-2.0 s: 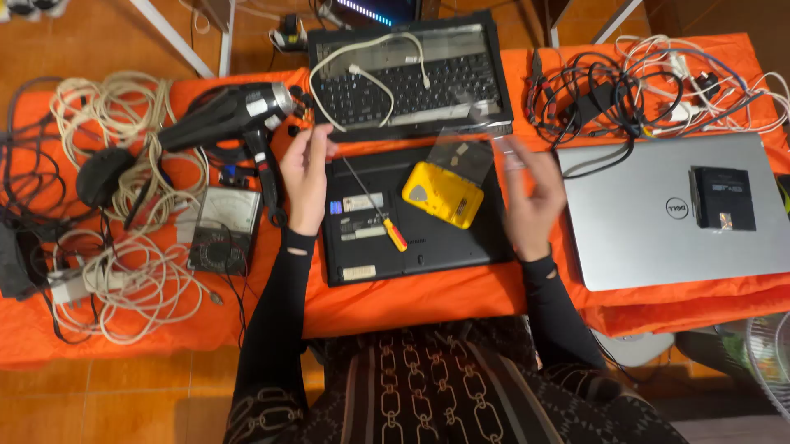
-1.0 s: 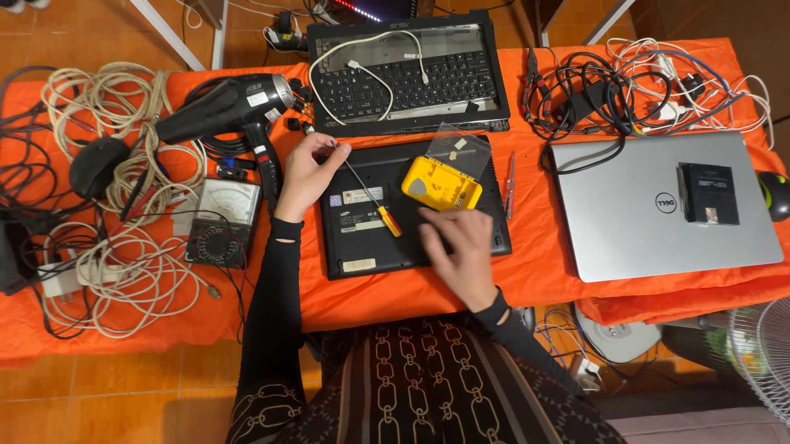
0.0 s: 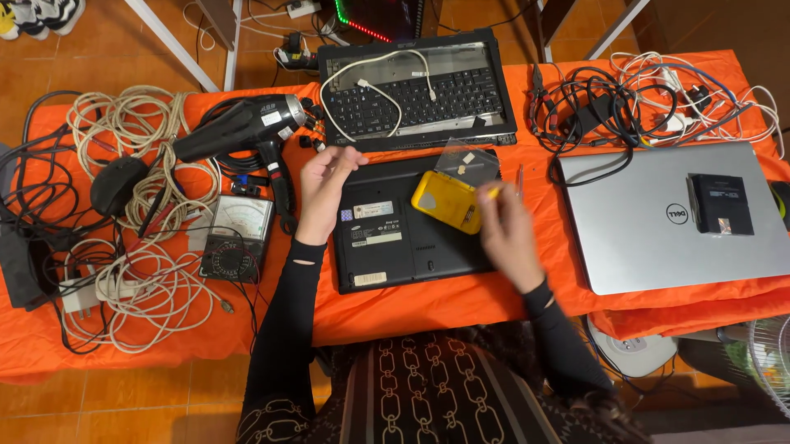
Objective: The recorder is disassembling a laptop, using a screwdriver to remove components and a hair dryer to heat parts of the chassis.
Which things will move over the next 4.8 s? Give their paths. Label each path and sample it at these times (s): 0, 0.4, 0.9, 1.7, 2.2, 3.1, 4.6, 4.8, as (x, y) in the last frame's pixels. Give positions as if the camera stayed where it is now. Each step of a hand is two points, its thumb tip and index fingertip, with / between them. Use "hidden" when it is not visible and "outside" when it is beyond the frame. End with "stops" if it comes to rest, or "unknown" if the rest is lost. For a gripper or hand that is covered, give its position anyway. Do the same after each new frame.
yellow-handled screwdriver: (475, 186) (504, 126) (501, 137) (493, 137) (494, 131) (490, 132) (477, 146) (477, 146)
left hand: (352, 151)/(362, 159) (421, 223)/(407, 162) (425, 232)/(416, 174) (424, 225)/(418, 177) (424, 229)/(419, 173) (427, 233)/(416, 168) (425, 223)/(409, 165) (425, 222)/(409, 165)
right hand: (480, 194)/(482, 194) (508, 143)/(516, 138) (499, 150)/(508, 154) (485, 160)/(497, 166) (481, 158)/(485, 165) (479, 163)/(477, 159) (471, 174)/(464, 174) (471, 173)/(465, 174)

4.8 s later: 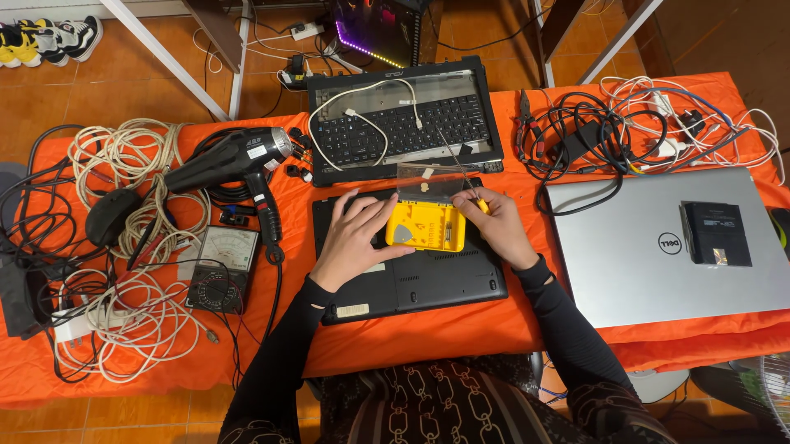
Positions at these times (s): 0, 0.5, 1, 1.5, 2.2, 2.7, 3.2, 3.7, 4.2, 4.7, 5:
yellow-handled screwdriver: (464, 175) (464, 175) (460, 176) (462, 182) (455, 186) (459, 186) (517, 177) (620, 220) (685, 231) (702, 239) (673, 251)
yellow bit case with clear lid: (426, 226) (426, 226) (426, 226) (428, 226) (426, 226) (427, 225) (465, 204) (547, 226) (593, 232) (614, 246) (614, 246)
left hand: (410, 253)/(394, 195) (411, 253)/(394, 195) (411, 252)/(394, 195) (413, 253)/(396, 195) (411, 254)/(396, 195) (411, 253)/(394, 194) (407, 232)/(397, 186) (397, 229)/(387, 192) (394, 227)/(387, 190) (391, 235)/(375, 188) (408, 251)/(397, 204)
right hand: (458, 202)/(453, 201) (459, 201)/(455, 204) (457, 206)/(456, 202) (458, 206)/(455, 209) (458, 207)/(450, 209) (458, 202)/(452, 208) (502, 189)/(494, 200) (592, 236)/(579, 244) (640, 253)/(624, 254) (667, 262)/(657, 275) (661, 274)/(657, 285)

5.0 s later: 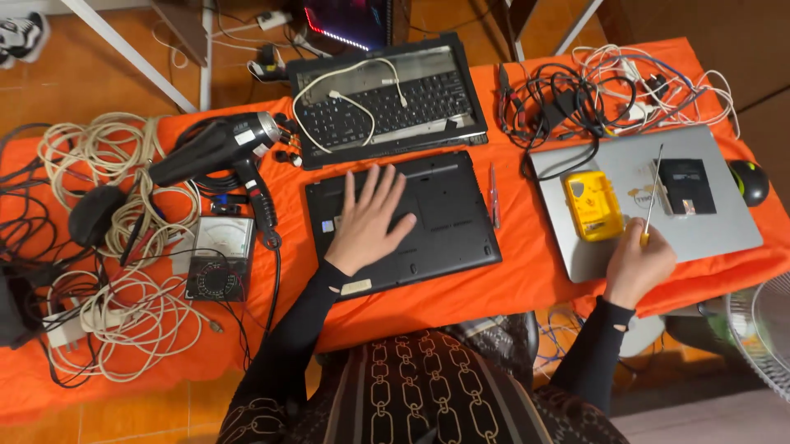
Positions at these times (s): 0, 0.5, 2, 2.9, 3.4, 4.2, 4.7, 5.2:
yellow-handled screwdriver: (652, 201) (697, 202) (453, 104) (454, 112) (451, 115) stops
left hand: (412, 218)/(398, 174) (440, 225)/(439, 176) (337, 155)/(327, 140) (337, 158)/(333, 145) (336, 153)/(334, 141) (337, 153)/(337, 143) stops
right hand: (642, 222)/(639, 233) (676, 241)/(678, 227) (468, 144)/(461, 139) (461, 145)/(459, 141) stops

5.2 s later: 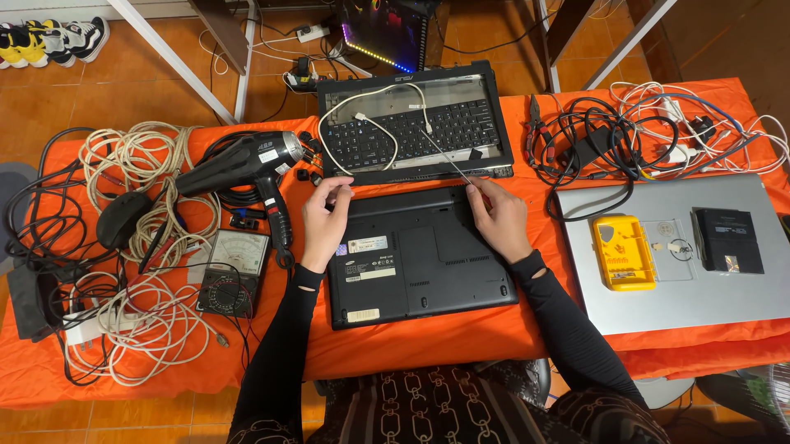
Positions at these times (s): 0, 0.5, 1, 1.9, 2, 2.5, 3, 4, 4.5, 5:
yellow-handled screwdriver: (456, 168) (459, 167) (459, 166) (507, 212) (517, 222) (510, 245) stops
black hair dryer: (246, 162) (246, 162) (246, 162) (246, 162) (246, 162) (246, 162) (247, 157) (571, 253) (558, 256) (532, 267)
left hand: (348, 188)/(352, 181) (349, 185)/(353, 178) (351, 184)/(354, 178) (351, 184)/(355, 178) (352, 184)/(356, 177) (303, 171)/(280, 153) (287, 193)/(266, 200) (425, 284)/(421, 264) (332, 181)/(337, 173) (343, 190)/(350, 184)
right hand: (471, 187)/(470, 180) (472, 185)/(470, 178) (471, 185)/(471, 178) (510, 197)/(505, 190) (528, 220)/(530, 219) (545, 255)/(548, 254) (538, 271)/(543, 258) (529, 280)/(530, 293) (533, 286)/(533, 292) (505, 288)/(512, 296)

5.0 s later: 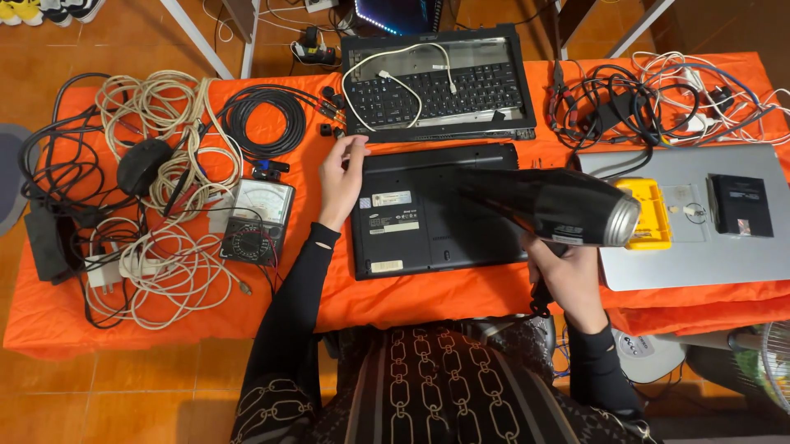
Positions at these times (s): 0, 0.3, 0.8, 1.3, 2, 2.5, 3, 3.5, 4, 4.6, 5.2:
black hair dryer: (558, 207) (555, 211) (535, 213) (541, 215) (521, 228) (513, 239) (500, 241) (500, 239) (492, 222) (505, 201) (484, 196)
left hand: (361, 143)/(366, 139) (359, 144)/(365, 138) (367, 143)/(372, 140) (373, 142)/(378, 140) (371, 141)/(377, 141) (372, 142)/(378, 142) (371, 142)/(378, 141) (371, 141)/(378, 141) (371, 140)/(378, 140) (370, 142)/(376, 140) (347, 137)/(359, 124)
right hand: (525, 236)/(531, 244) (522, 239)/(526, 241) (508, 242)/(511, 236) (507, 242)/(510, 244) (497, 259)/(498, 252) (495, 273)/(500, 265) (489, 279)/(491, 276) (486, 274)/(487, 268) (480, 256)/(478, 243) (482, 234)/(484, 225) (467, 231)/(466, 222)

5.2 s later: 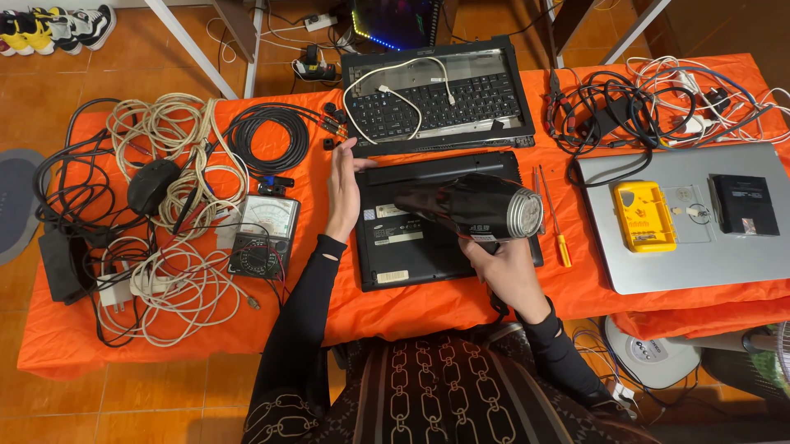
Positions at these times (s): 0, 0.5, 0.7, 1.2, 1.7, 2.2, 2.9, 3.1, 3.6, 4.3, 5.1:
black hair dryer: (476, 206) (505, 206) (518, 207) (506, 204) (520, 197) (559, 201) (588, 205) (589, 203) (582, 201) (599, 211) (616, 243)
left hand: (343, 151)/(354, 138) (364, 154)/(377, 148) (366, 154)/(378, 149) (368, 155)/(383, 151) (361, 152)/(380, 147) stops
right hand: (463, 240)/(462, 232) (484, 241)/(486, 240) (492, 239)/(494, 243) (482, 236)/(486, 245) (494, 228)/(496, 236) (528, 232)/(532, 234) (554, 235)/(554, 237) (554, 232)/(555, 236) (551, 230)/(553, 232) (568, 243)/(566, 252) (588, 276)/(592, 286)

